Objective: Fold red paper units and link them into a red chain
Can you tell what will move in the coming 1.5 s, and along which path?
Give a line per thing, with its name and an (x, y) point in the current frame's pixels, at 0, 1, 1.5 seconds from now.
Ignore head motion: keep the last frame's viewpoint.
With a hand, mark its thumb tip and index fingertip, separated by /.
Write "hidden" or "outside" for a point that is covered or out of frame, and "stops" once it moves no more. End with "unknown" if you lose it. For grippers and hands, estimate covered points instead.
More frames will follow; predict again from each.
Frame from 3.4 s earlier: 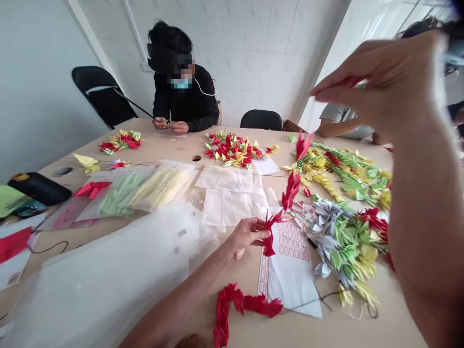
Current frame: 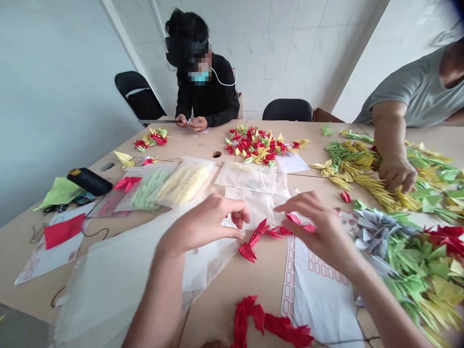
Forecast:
left hand: (248, 238)/(249, 232) (255, 232)/(257, 230) (257, 234)/(256, 239)
right hand: (284, 224)/(271, 215) (272, 234)/(268, 232) (269, 235)/(264, 232)

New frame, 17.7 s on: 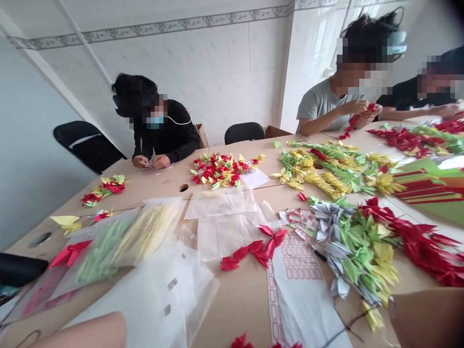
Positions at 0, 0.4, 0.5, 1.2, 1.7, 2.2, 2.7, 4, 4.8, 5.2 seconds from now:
short red paper chain: (257, 250) (257, 250) (257, 250) (255, 257) (249, 258) (262, 252) (248, 256) (256, 250) (248, 250) (251, 243)

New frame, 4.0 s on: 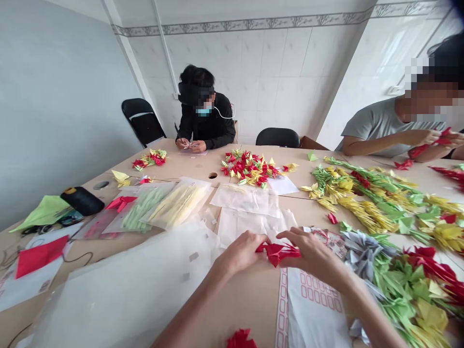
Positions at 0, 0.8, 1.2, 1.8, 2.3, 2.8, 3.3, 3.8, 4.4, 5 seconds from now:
short red paper chain: (277, 252) (269, 249) (273, 244) (277, 242) (280, 241) (278, 239) (277, 242) (273, 245) (273, 248) (273, 250)
left hand: (268, 257)/(273, 253) (273, 245)/(276, 232) (270, 251)/(270, 233) (271, 234)/(272, 232) (269, 232)/(264, 229) (267, 229)/(264, 228) (270, 239)/(270, 232) (269, 247)/(271, 242) (259, 236)/(257, 240) (257, 239)/(257, 242)
right hand: (283, 256)/(278, 240) (273, 252)/(270, 247) (278, 240)/(280, 243) (285, 239)/(286, 243) (289, 235)/(288, 241) (286, 234)/(289, 245) (286, 236)/(288, 246) (284, 240)/(284, 248) (305, 229)/(301, 234) (295, 252)/(285, 239)

